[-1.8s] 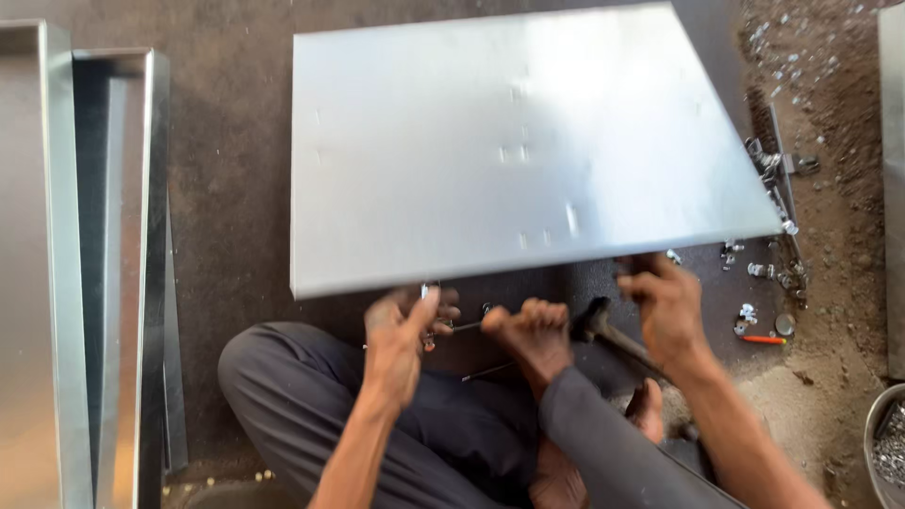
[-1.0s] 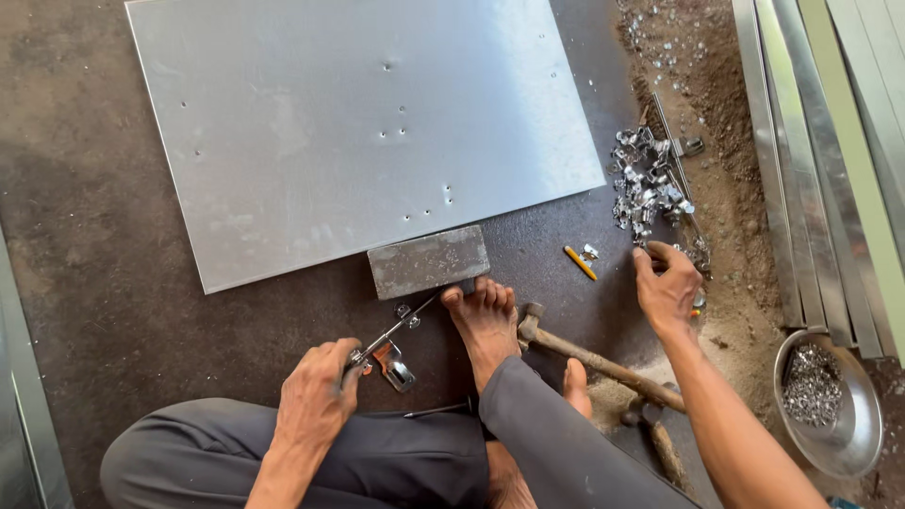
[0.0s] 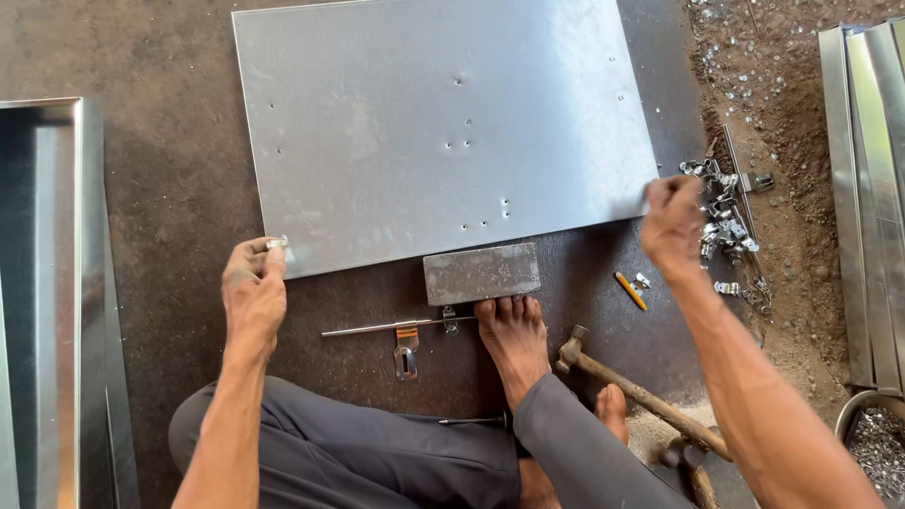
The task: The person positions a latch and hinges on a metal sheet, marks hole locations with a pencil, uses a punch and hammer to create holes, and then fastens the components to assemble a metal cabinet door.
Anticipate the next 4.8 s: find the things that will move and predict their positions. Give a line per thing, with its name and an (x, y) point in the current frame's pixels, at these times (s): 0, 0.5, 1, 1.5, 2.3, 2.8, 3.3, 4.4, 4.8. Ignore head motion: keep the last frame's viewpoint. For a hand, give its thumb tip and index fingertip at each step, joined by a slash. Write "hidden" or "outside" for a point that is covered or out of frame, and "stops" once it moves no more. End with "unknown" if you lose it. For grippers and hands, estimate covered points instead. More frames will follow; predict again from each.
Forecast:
sheet metal door panel with green inside: (445, 127) (452, 136) (461, 136) (461, 136) (461, 136) (461, 136) (461, 136) outside (596, 39)
small shiny metal bracket: (277, 243) (239, 259) (499, 304) (507, 291) (506, 307) (510, 312) (496, 240) hidden hidden
left hand: (278, 248)/(276, 244) (235, 261)/(231, 251) (502, 321)/(502, 301) (509, 312)/(512, 296) (506, 323)/(509, 309) (501, 322)/(509, 304) (479, 238)/(482, 232) (488, 208)/(445, 132) (461, 220)/(475, 216)
right hand: (663, 185)/(662, 192) (723, 219)/(721, 222) (691, 281)/(696, 269) (595, 306)/(596, 301) (526, 325)/(521, 311) (524, 308)/(518, 297) (511, 241)/(514, 232) (591, 125)/(624, 101) (583, 159)/(613, 143)

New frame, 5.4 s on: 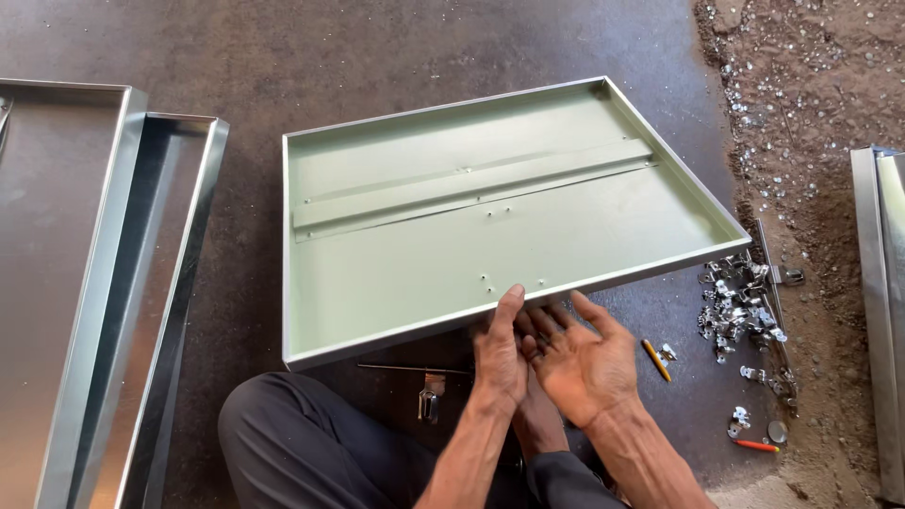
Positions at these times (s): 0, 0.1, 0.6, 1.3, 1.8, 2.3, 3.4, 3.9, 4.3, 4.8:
sheet metal door panel with green inside: (488, 205) (481, 195) (462, 157) (463, 185) (446, 165) (459, 184) (466, 185) (476, 203) (500, 195) (494, 181)
wooden-handled hammer: (608, 446) (608, 446) (608, 446) (608, 446) (623, 429) (553, 338) (560, 355) (607, 312) (623, 230) (584, 325)
left hand: (518, 292)/(521, 296) (507, 285)/(511, 283) (477, 226)/(468, 235) (491, 307)/(490, 314) (485, 293)/(483, 288) (486, 310)/(476, 289) (489, 314)/(481, 289) (486, 320)/(492, 312) (505, 296)/(499, 310) (496, 308)/(479, 286)
right hand: (581, 298)/(538, 292) (557, 301)/(529, 297) (484, 259)/(525, 241) (605, 280)/(611, 280) (654, 470)/(671, 446) (586, 399)/(581, 393) (595, 416)/(614, 424) (614, 386)/(615, 409) (585, 295)/(612, 287) (594, 385)/(596, 387)

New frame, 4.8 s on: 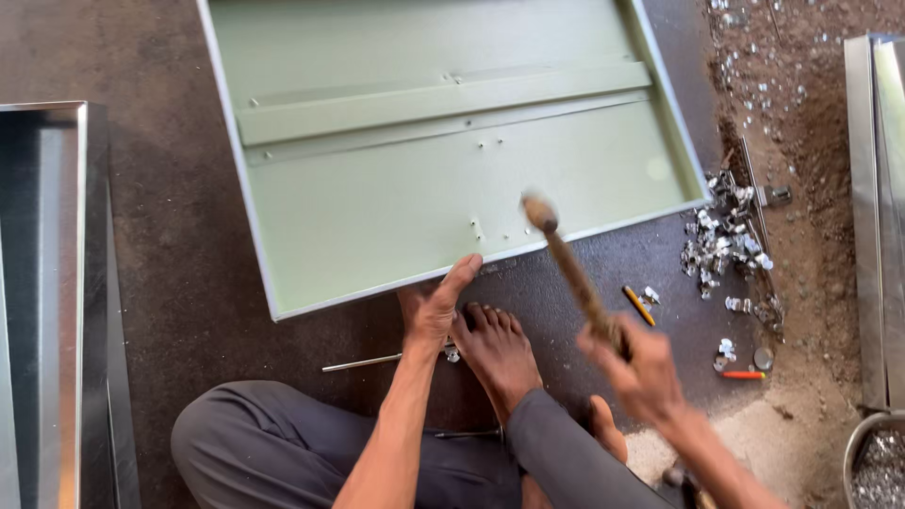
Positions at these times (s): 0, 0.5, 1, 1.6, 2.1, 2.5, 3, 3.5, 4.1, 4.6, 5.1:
sheet metal door panel with green inside: (460, 120) (465, 107) (471, 109) (481, 140) (487, 113) stops
wooden-handled hammer: (580, 286) (597, 277) (569, 301) (626, 372) (576, 317) stops
small shiny metal bracket: (651, 296) (651, 296) (651, 296) (651, 296) (728, 282) (656, 295) (625, 286) (607, 277) (592, 278) (607, 294) (586, 310)
left hand: (477, 269)/(453, 244) (467, 266)/(463, 250) (465, 266)/(462, 253) (477, 276)/(439, 248) (598, 331)/(595, 287) (591, 310)/(592, 292) (572, 310)/(564, 292) (559, 294)/(559, 282) (553, 297)/(557, 290) (554, 303)/(559, 292) (544, 309)/(547, 304)
right hand: (588, 339)/(589, 339) (611, 337)/(604, 358) (585, 342)/(599, 362) (639, 418)/(636, 407) (660, 293)/(666, 283) (650, 202)/(656, 184) (682, 259)/(687, 243) (662, 261)/(659, 251) (570, 300)/(569, 289) (574, 301)/(606, 246) (562, 318)/(560, 306)

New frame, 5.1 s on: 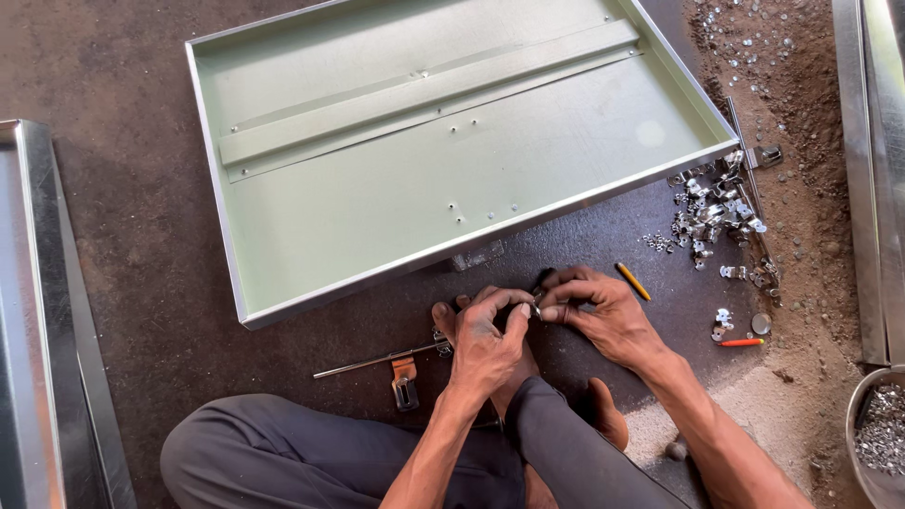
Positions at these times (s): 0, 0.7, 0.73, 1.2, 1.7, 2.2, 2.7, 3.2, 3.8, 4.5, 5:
sheet metal door panel with green inside: (438, 110) (438, 110) (438, 110) (450, 114) (413, 14) outside (463, 185) (427, 124) (416, 155) (429, 148) (432, 146)
wooden-handled hammer: (549, 287) (549, 287) (549, 287) (549, 287) (549, 287) (549, 287) (549, 287) (549, 287) (565, 318) (577, 341) (563, 307)
small shiny metal bracket: (534, 310) (539, 322) (540, 322) (542, 266) outside outside hidden hidden hidden hidden hidden
left hand: (525, 308)/(529, 303) (531, 323)/(536, 317) (531, 323)/(536, 318) (461, 224)/(458, 225) outside outside (475, 362)/(476, 359) (410, 236)/(417, 226) (474, 299)/(473, 272) (462, 299)/(463, 276) (462, 300)/(468, 281)
right hand: (544, 315)/(541, 304) (546, 324)/(542, 288) (549, 322)/(543, 296) (560, 267)/(551, 248) (421, 8)/outside outside (537, 254)/(512, 261) (486, 210)/(483, 215) (561, 279)/(577, 261) (614, 405)/(622, 363) (595, 368)/(586, 359)

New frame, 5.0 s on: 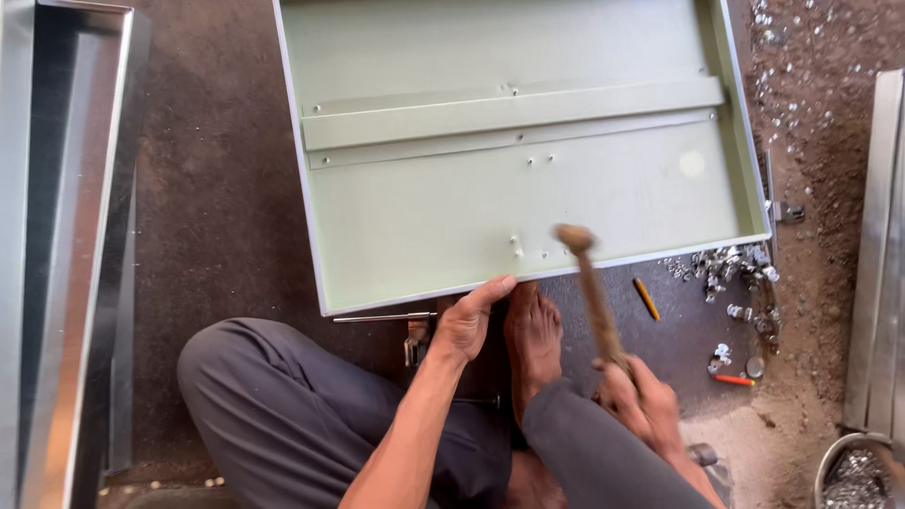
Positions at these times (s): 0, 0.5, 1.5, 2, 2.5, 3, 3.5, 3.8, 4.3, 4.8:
sheet metal door panel with green inside: (516, 127) (514, 125) (527, 112) (576, 78) (541, 95) (532, 88) (522, 94) (532, 105) (526, 95) (541, 96)
wooden-handled hammer: (600, 314) (606, 306) (629, 347) hidden hidden hidden (625, 298) (617, 285) (847, 415) (644, 350)
left hand: (505, 285)/(513, 269) (498, 285)/(504, 264) (500, 269)/(506, 257) (528, 167)/(527, 165) (494, 222)/(480, 224) (326, 152)/(242, 107) (381, 206)/(353, 216) (385, 213)/(358, 205) (383, 215)/(352, 218) (407, 208)/(340, 141)
right hand: (616, 378)/(607, 368) (612, 360)/(600, 370) (640, 385)/(650, 388) (477, 254)/(491, 190) (517, 247)/(544, 189) (566, 284)/(592, 240) (639, 380)/(631, 359) (505, 306)/(511, 299) (486, 281)/(499, 266) (647, 411)/(651, 402)

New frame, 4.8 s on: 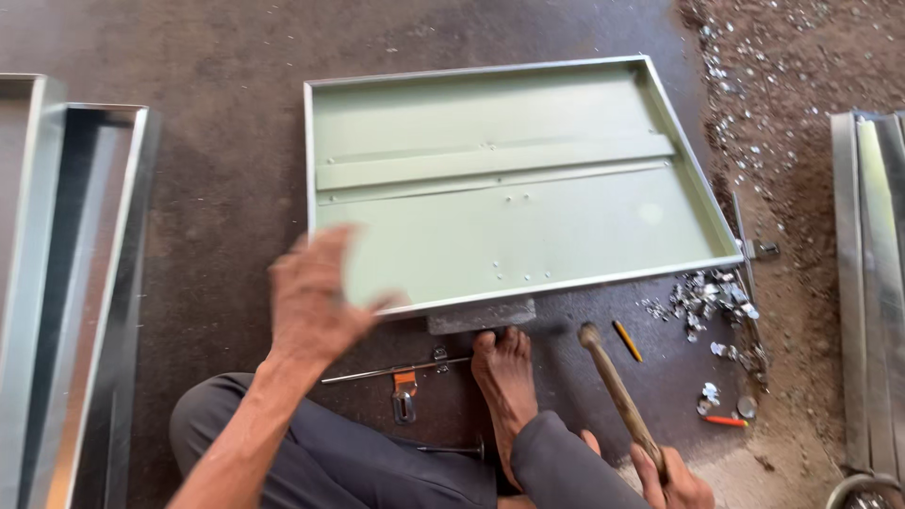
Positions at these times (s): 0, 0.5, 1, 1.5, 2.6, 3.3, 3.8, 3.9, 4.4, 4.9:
sheet metal door panel with green inside: (502, 177) (445, 16) (496, 119) (515, 128) (500, 195) (517, 198) (519, 229) (510, 225) stops
wooden-handled hammer: (622, 399) (597, 360) (597, 360) (597, 360) (597, 360) (597, 360) hidden hidden hidden hidden
sliding latch rod with hasp: (400, 369) (400, 369) (400, 369) (358, 373) (345, 234) (477, 170) (460, 176) (446, 181) (450, 182) (442, 183)
left hand: (390, 278)/(328, 224) (397, 232)/(393, 215) (331, 244)/(362, 274) (403, 328)/(401, 317) (345, 238)/(341, 231) (525, 187)/(523, 189) (491, 194)/(489, 195) (461, 198)/(467, 200) (477, 203)/(473, 197) (476, 200)/(471, 194)
right hand: (638, 459)/(641, 450) (513, 377)/(519, 364) (583, 303)/(544, 284) (568, 285)/(561, 279) (697, 202)/(700, 208) (674, 253)/(680, 256) (679, 299)/(687, 300) (690, 283)/(699, 286) (488, 180)/(486, 183) (485, 184)/(475, 186)

